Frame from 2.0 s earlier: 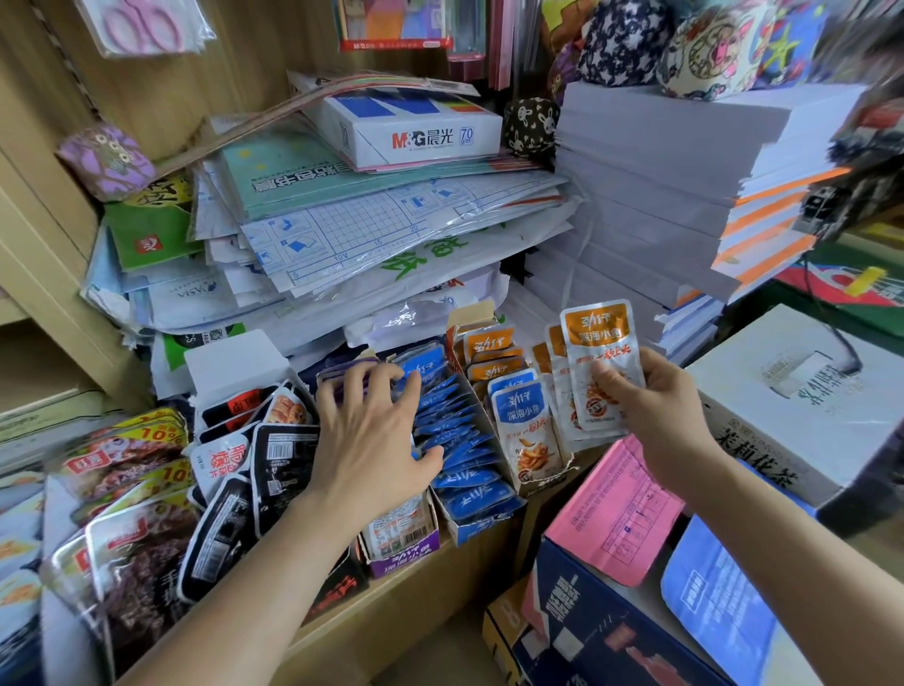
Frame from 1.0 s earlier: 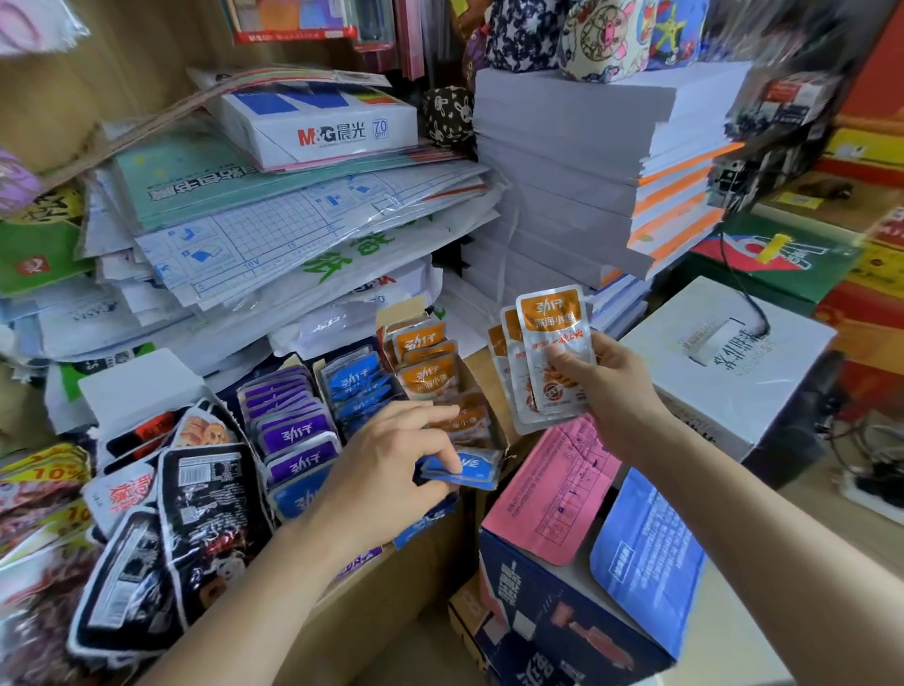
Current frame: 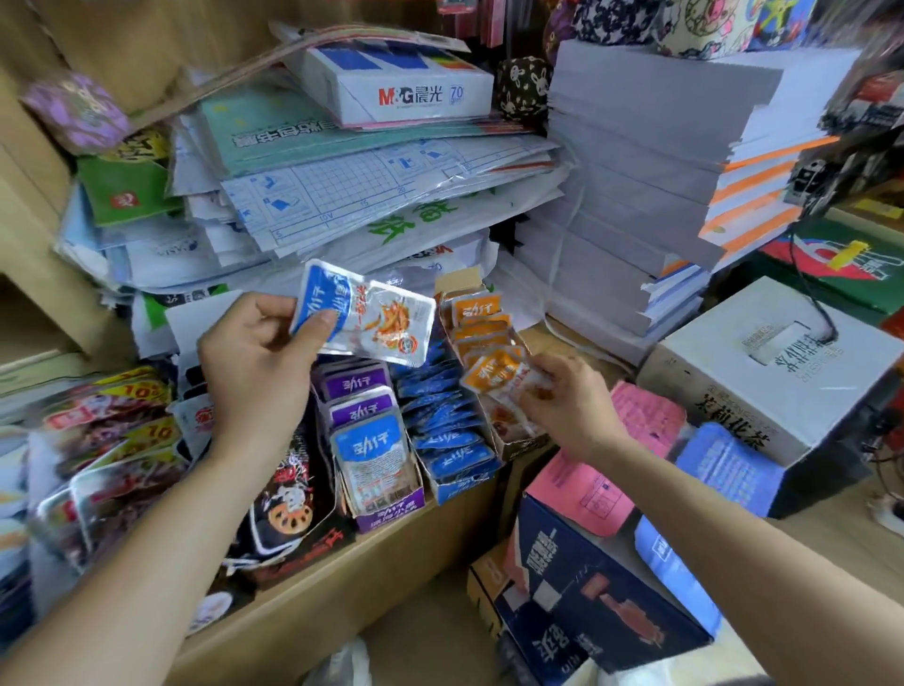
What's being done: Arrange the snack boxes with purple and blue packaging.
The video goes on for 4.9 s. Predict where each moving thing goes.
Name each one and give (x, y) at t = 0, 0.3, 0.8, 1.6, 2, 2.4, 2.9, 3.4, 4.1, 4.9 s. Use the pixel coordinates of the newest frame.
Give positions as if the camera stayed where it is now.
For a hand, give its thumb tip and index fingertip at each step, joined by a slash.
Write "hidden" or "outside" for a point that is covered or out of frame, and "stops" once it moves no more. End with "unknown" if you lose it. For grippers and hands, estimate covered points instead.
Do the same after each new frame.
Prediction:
bunch of orange snack packets: (508, 382) (507, 391) (504, 417) stops
blue and white snack packet: (364, 313) (360, 326) (403, 366) (510, 341) (503, 342) (509, 331) (508, 334) (460, 377) (483, 399) (534, 344)
blue and white snack packet: hidden hidden hidden (483, 321) (475, 330) (477, 322) (476, 327) (430, 370) (456, 390) (494, 334)
blue and silver snack packet: (376, 464) (376, 464) (376, 464) (364, 475) (348, 413) (315, 326) (359, 445) (330, 356) (339, 321) (409, 355)
blue and white snack packet: hidden hidden hidden hidden (339, 478) (339, 478) (357, 461) (304, 388) (314, 341) hidden
left hand: (327, 311)/(309, 312) (319, 320)/(299, 316) (366, 353)/(350, 339) (382, 455)/(383, 430) (331, 375)/(329, 370) (271, 318)/(263, 320) (362, 408)/(361, 404) (290, 333)/(281, 323) (298, 309)/(289, 311) (402, 375)/(408, 357)
right hand: (522, 392)/(516, 367) (521, 381)/(534, 370) (484, 390)/(486, 356) (515, 348)/(514, 332) (507, 348)/(507, 332) (516, 341)/(513, 325) (516, 341)/(512, 327) (467, 379)/(464, 363) (491, 409)/(497, 409) (550, 343)/(545, 358)

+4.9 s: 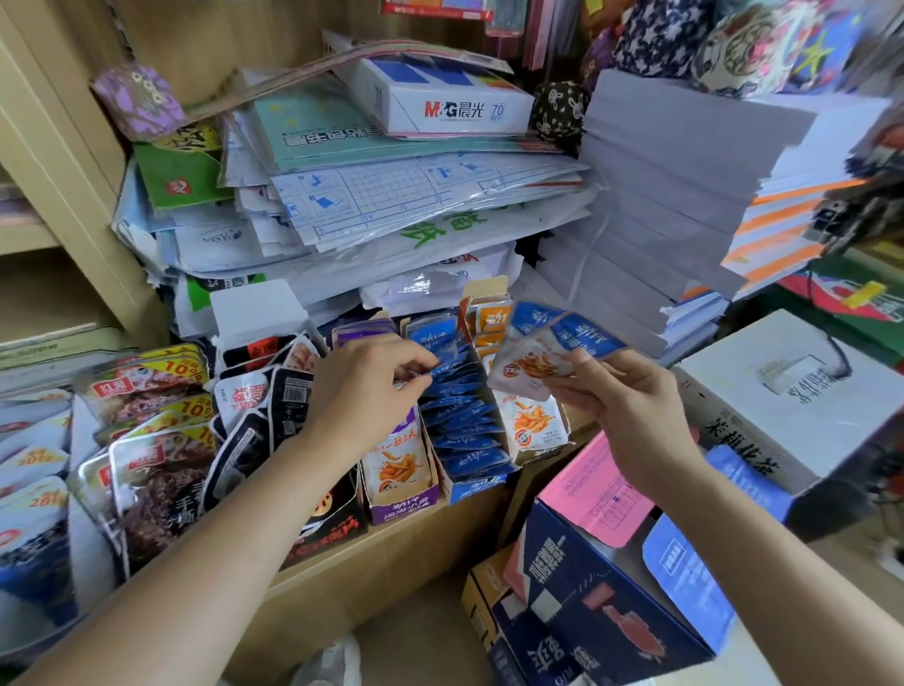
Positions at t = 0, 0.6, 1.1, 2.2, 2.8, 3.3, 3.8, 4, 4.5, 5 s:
bunch of orange snack packets: (531, 414) (531, 414) (531, 414) (531, 414) (531, 414) (531, 414) (537, 388) stops
blue and white snack packet: (559, 354) (534, 374) (545, 364) (508, 445) (494, 454) (492, 443) stops
blue and white snack packet: (523, 341) (494, 368) (438, 362) (447, 380) (462, 394) hidden hidden hidden hidden hidden
left hand: (429, 373)/(436, 356) (471, 368)/(478, 319) (410, 343)/(414, 328) (454, 392)/(442, 393) (472, 406)/(483, 376) (507, 477)/(499, 436) (497, 457)/(493, 430) (500, 459)/(493, 429) (400, 369)/(400, 330) (402, 422)/(400, 374)
right hand: (577, 353)/(570, 368) (560, 369)/(540, 381) (563, 362)/(559, 367) (494, 473)/(504, 429) (493, 473)/(479, 431) (549, 408)/(550, 374) (562, 384)/(543, 356) (542, 371)/(538, 353) (478, 374)/(479, 338) (444, 406)/(442, 363)

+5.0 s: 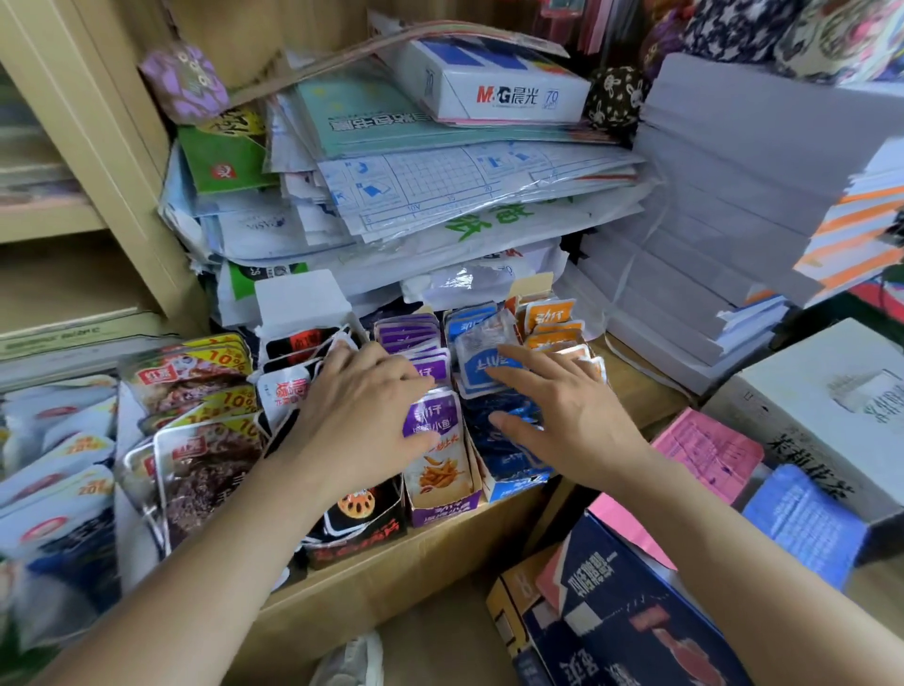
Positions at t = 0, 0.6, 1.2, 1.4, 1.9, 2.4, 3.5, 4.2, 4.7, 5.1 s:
blue and silver snack packet: (487, 354) (508, 367) (557, 327) (546, 343) (495, 361) hidden hidden hidden hidden hidden
left hand: (449, 424)/(445, 373) (435, 439)/(439, 368) (490, 427)/(497, 368) (471, 386)/(481, 370) (438, 372)/(439, 354) (459, 400)/(456, 362) (512, 309)/(519, 289) (526, 308)/(527, 306) (543, 334)/(533, 300) (542, 328)/(542, 314)
right hand: (492, 409)/(488, 363) (530, 401)/(512, 368) (581, 329)/(570, 309) (578, 337)/(565, 324) (510, 389)/(501, 347) (602, 371)/(601, 339) (574, 357)/(566, 349) (575, 358)/(560, 336) (577, 358)/(554, 315) (580, 360)/(553, 331)

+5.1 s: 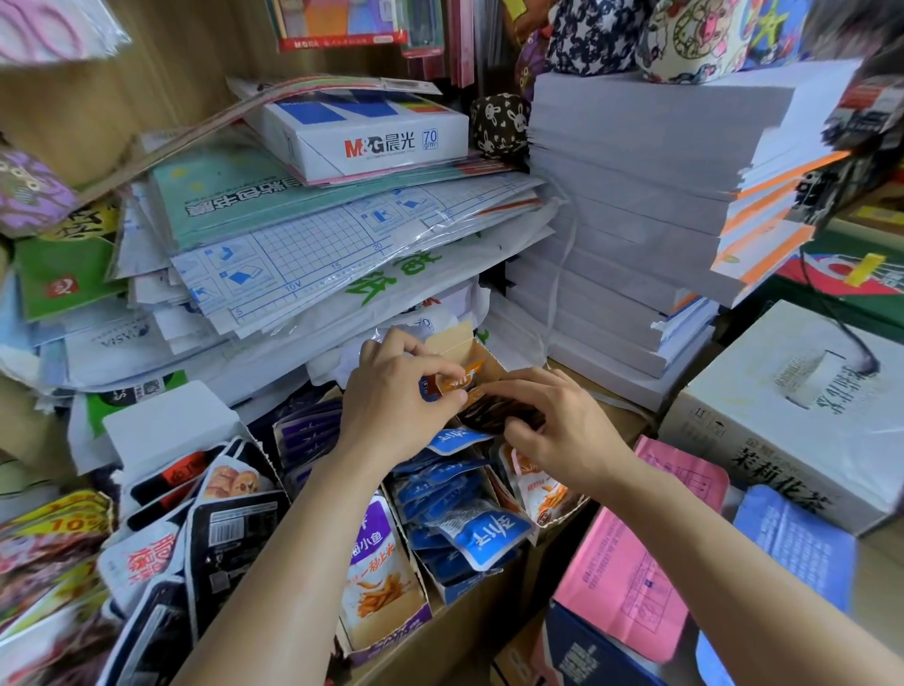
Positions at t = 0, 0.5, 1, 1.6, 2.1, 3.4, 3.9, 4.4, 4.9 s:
orange and white snack packet: (449, 379) (463, 373) (465, 378) (464, 367) (463, 314) (492, 384) hidden hidden hidden
left hand: (466, 387)/(464, 371) (439, 371)/(450, 367) (459, 387)/(466, 362) (442, 355)/(450, 352) (404, 321)/(402, 317) (475, 418)/(482, 388) (459, 395)/(469, 360) (453, 388)/(478, 389) (469, 376)/(458, 380)
right hand: (513, 417)/(481, 386) (513, 414)/(487, 385) (516, 418)/(490, 395) (515, 419)/(489, 394) (517, 369)/(507, 358) (519, 346)/(509, 310) (507, 389)/(485, 354) (550, 412)/(525, 411) (526, 426)/(492, 365)

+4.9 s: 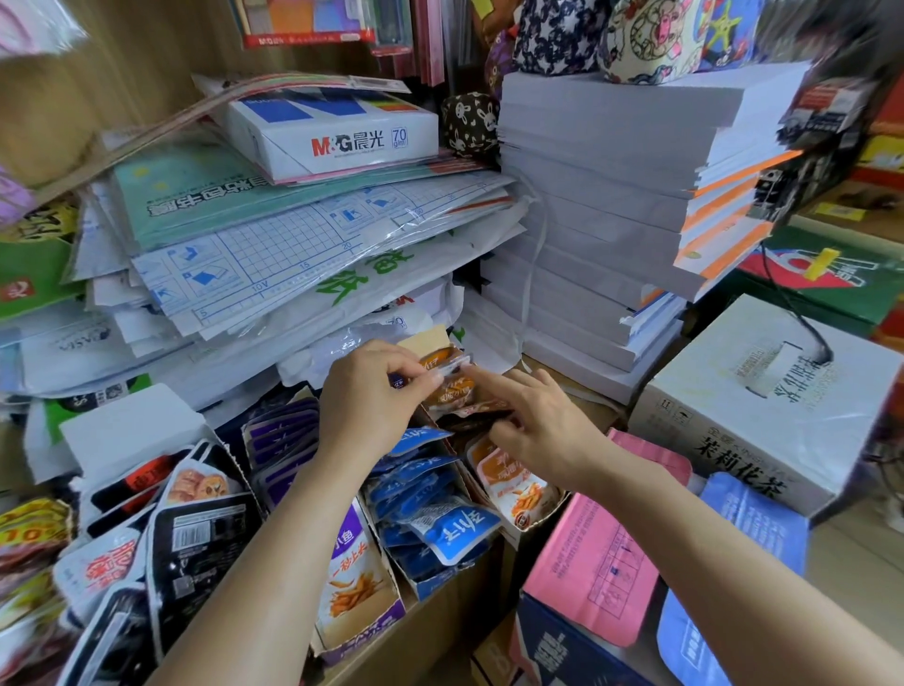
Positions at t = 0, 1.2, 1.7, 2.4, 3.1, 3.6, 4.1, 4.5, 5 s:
bunch of orange snack packets: (511, 481) (511, 481) (511, 481) (511, 481) (511, 481) (511, 481) (511, 481) (512, 475) (539, 491)
orange and white snack packet: (449, 379) (483, 343) (471, 376) (466, 375) (470, 407) (473, 389) (473, 391) (477, 393) (471, 416)
left hand: (440, 373)/(429, 377) (435, 379)/(427, 353) (439, 386)/(444, 352) (445, 356)/(447, 372) (420, 367)/(418, 368) (457, 390)/(463, 381) (453, 401)/(470, 386) (458, 388)/(444, 398) (457, 393)/(445, 392)
right hand: (496, 421)/(463, 362) (523, 344)/(513, 342) (499, 359)/(480, 349) (491, 369)/(502, 364) (512, 399)/(497, 398) (509, 391)/(483, 364) (520, 403)/(499, 387) (502, 430)/(482, 403) (551, 483)/(525, 460)

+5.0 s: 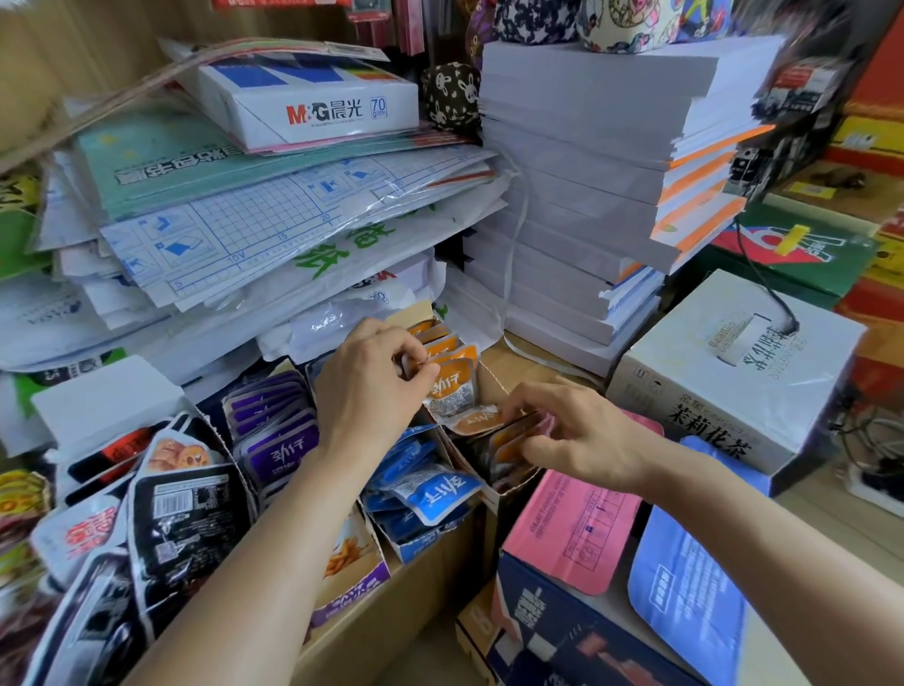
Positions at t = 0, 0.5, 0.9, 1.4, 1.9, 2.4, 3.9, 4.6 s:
bunch of orange snack packets: (517, 453) (530, 467) (539, 471) (538, 471) (527, 458) (510, 462) (507, 443) (526, 455)
orange and white snack packet: (476, 420) (476, 420) (480, 407) (491, 429) (493, 415) (488, 417) (455, 398) (467, 405)
left hand: (438, 364)/(426, 363) (448, 393)/(458, 371) (471, 388)/(477, 378) (472, 411)/(470, 396) (445, 379)/(440, 373) (467, 398)/(465, 396) (453, 411)/(458, 364) (467, 390)/(443, 381)
right hand: (529, 446)/(505, 428) (542, 452)/(520, 414) (542, 454)/(517, 413) (536, 445)/(519, 402) (525, 425)/(519, 382) (529, 379)/(511, 361) (485, 456)/(470, 391) (509, 471)/(494, 418)

